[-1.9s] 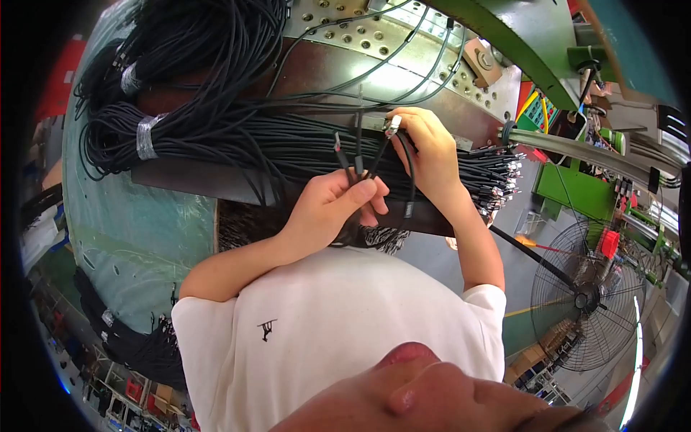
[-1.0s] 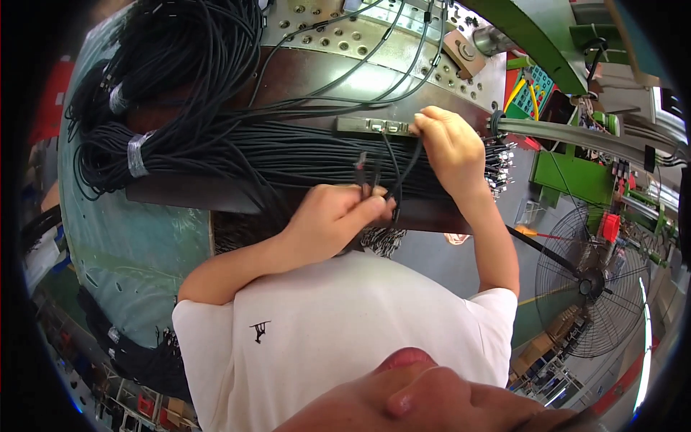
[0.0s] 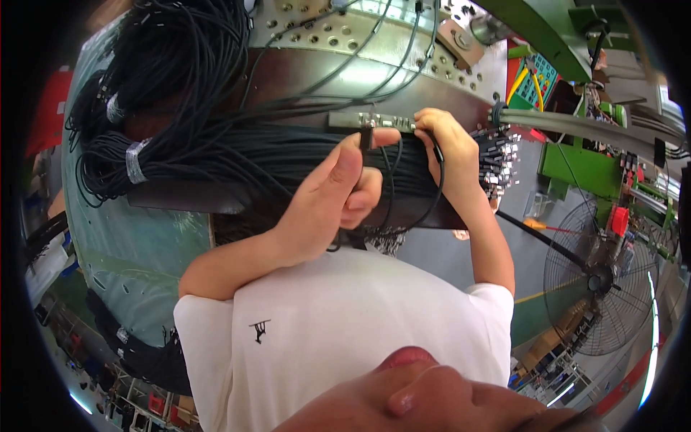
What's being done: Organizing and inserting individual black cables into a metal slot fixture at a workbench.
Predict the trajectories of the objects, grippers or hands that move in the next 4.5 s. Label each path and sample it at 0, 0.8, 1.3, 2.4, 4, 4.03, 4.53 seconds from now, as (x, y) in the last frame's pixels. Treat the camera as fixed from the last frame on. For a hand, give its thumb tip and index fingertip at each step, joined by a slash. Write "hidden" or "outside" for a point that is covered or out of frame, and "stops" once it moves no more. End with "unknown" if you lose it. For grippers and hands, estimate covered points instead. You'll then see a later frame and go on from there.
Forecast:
small bunch of black cables: (389, 184) (412, 161) (435, 176) (402, 170) (385, 39) (390, 36) (396, 60)
left hand: (354, 143)/(396, 141) (403, 185)/(386, 191) (425, 203)/(422, 171) (384, 2)/(406, 21) outside/(403, 11) outside/(394, 7) unknown
right hand: (418, 132)/(424, 125) (449, 161)/(444, 141) (430, 130)/(438, 122) (427, 10)/(430, 4) outside outside (429, 15)/(429, 17)

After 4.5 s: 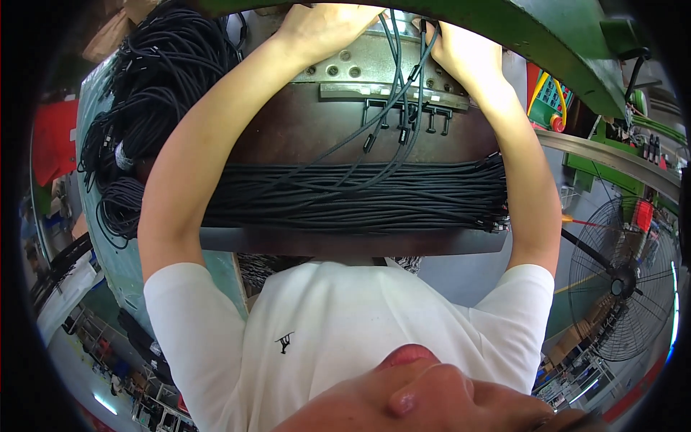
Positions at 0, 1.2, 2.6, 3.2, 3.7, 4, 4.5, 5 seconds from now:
metal slot fixture bar: (393, 95) (393, 95) (393, 95) (393, 95) (393, 95) (393, 95) (393, 95) (404, 153)
small bunch of black cables: hidden hidden hidden hidden (467, 214) (496, 222) (432, 207) (406, 195)
black plastic molding runner: (408, 113) (408, 113) (435, 130) hidden hidden hidden hidden hidden
right hand: (436, 25)/(437, 26) (458, 227)/(464, 218) (473, 145)/(482, 137) (377, 232)/(371, 195) (494, 207)/(501, 186) (543, 258)/(527, 224) (499, 168)/(444, 154) (446, 149)/(438, 129)

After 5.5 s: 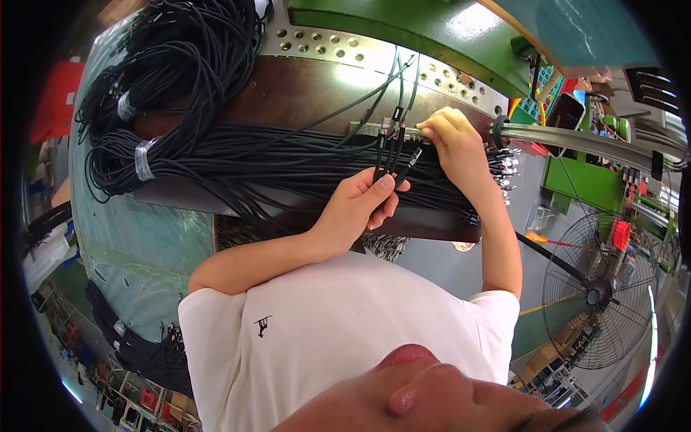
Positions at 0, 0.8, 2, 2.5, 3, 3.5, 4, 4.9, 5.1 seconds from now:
left hand: (390, 177)/(405, 189) (381, 184)/(396, 190) (383, 159)/(383, 187) (394, 170)/(382, 187) (387, 170)/(387, 199) (382, 173)/(386, 200) (390, 170)/(403, 188) (356, 113)/(396, 119) (377, 133)/(408, 158)
right hand: (424, 129)/(427, 127) (417, 146)/(412, 135) (402, 167)/(406, 160) (406, 166)/(410, 160) (405, 173)/(407, 163) (422, 161)/(422, 152) (416, 145)/(416, 137) (430, 145)/(437, 139) (433, 147)/(439, 141)

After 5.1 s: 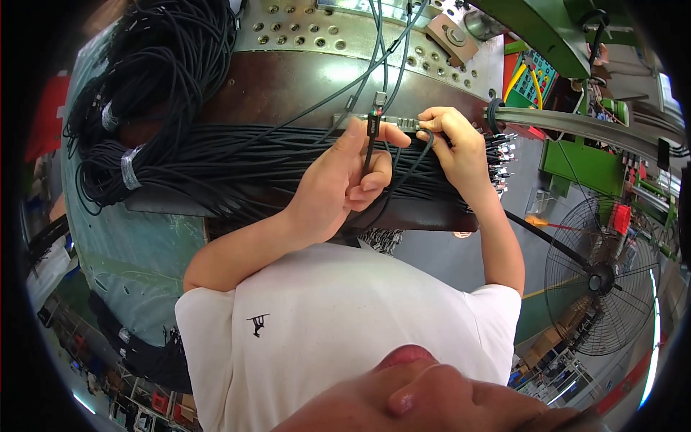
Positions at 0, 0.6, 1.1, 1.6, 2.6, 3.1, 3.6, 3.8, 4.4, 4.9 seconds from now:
metal slot fixture bar: (393, 124) (392, 122) (391, 121) (391, 121) (357, 79) hidden hidden hidden hidden hidden
small bunch of black cables: (389, 167) (414, 168) (406, 170) (406, 170) (383, 161) (357, 52) (367, 53) stops
left hand: (363, 124)/(397, 149) (404, 206)/(399, 202) (365, 9)/(375, 17) (385, 15)/(410, 40) (389, 153)/(392, 176) outside/(393, 12) outside outside outside outside
right hand: (426, 135)/(432, 129) (442, 136)/(440, 129) (446, 115)/(441, 106) (436, 2)/(442, 4) (401, 92)/(397, 76) outside (418, 13)/(412, 3) (412, 16)/(415, 7) (418, 22)/(427, 13) (413, 19)/(422, 10)

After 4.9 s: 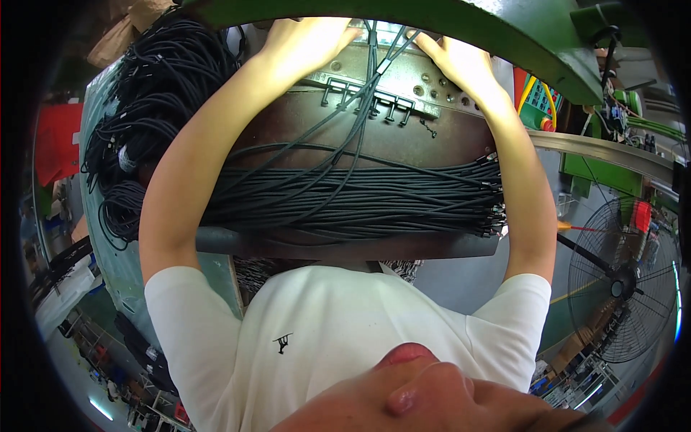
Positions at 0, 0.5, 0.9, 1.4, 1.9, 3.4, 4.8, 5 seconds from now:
metal slot fixture bar: (369, 94) (369, 94) (369, 94) (369, 94) (350, 84) (399, 129) (355, 159) (367, 156)
small bunch of black cables: (373, 78) (373, 78) (373, 78) (373, 78) (350, 113) (301, 113) stops
small bunch of black cables: hidden hidden hidden hidden hidden (522, 217) (328, 213) (344, 224)
black plastic molding runner: (367, 100) (367, 100) (367, 100) (367, 100) (353, 98) hidden hidden hidden
left hand: (358, 28)/(352, 14) (270, 244)/(267, 226) (270, 232)/(266, 215) (287, 251)/(285, 231) (419, 232)/(424, 173) (507, 230)/(499, 242) (353, 214)/(375, 233) (366, 225)/(386, 229)
right hand: (418, 43)/(426, 31) (458, 241)/(472, 227) (450, 234)/(459, 223) (470, 230)/(474, 223) (391, 118)/(395, 77) (432, 241)/(436, 220) (376, 167)/(371, 159) (390, 162)/(386, 153)

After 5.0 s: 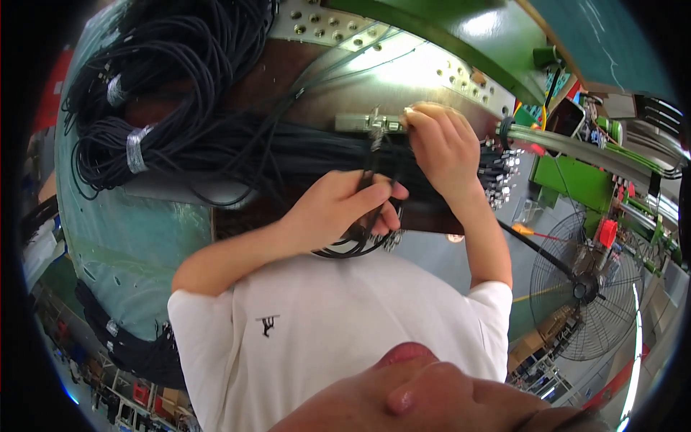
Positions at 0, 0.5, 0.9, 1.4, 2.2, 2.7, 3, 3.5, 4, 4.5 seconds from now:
metal slot fixture bar: (387, 124) (384, 127) (399, 125) (400, 125) (399, 123) (424, 132) (424, 132) (424, 132) (415, 6) hidden
metal slot fixture bar: hidden hidden hidden hidden hidden hidden (419, 15) (388, 68) (401, 76) (401, 76)
small bunch of black cables: (324, 73) (324, 73) (324, 73) (324, 73) (391, 50) (410, 58) (393, 100) hidden hidden hidden
small bunch of black cables: (378, 178) (383, 162) (406, 178) (428, 175) (420, 183) (415, 188) (415, 188) (415, 188) (413, 105) (415, 64)
left hand: (383, 188)/(398, 197) (369, 152)/(386, 173) (400, 170)/(407, 191) (429, 183)/(418, 221) (432, 9)/(436, 23) (438, 28)/(447, 53) (416, 68)/(421, 97) (110, 45)/(134, 66) (430, 91)/(435, 125) (414, 5)/(396, 8)
right hand: (407, 134)/(408, 123) (405, 134)/(408, 127) (436, 138)/(435, 130) (437, 133)/(441, 122) (437, 143)/(441, 136) (481, 29)/(483, 24) (436, 34)/(435, 30) (416, 112)/(425, 88) (441, 27)/(434, 26) (459, 31)/(455, 18)

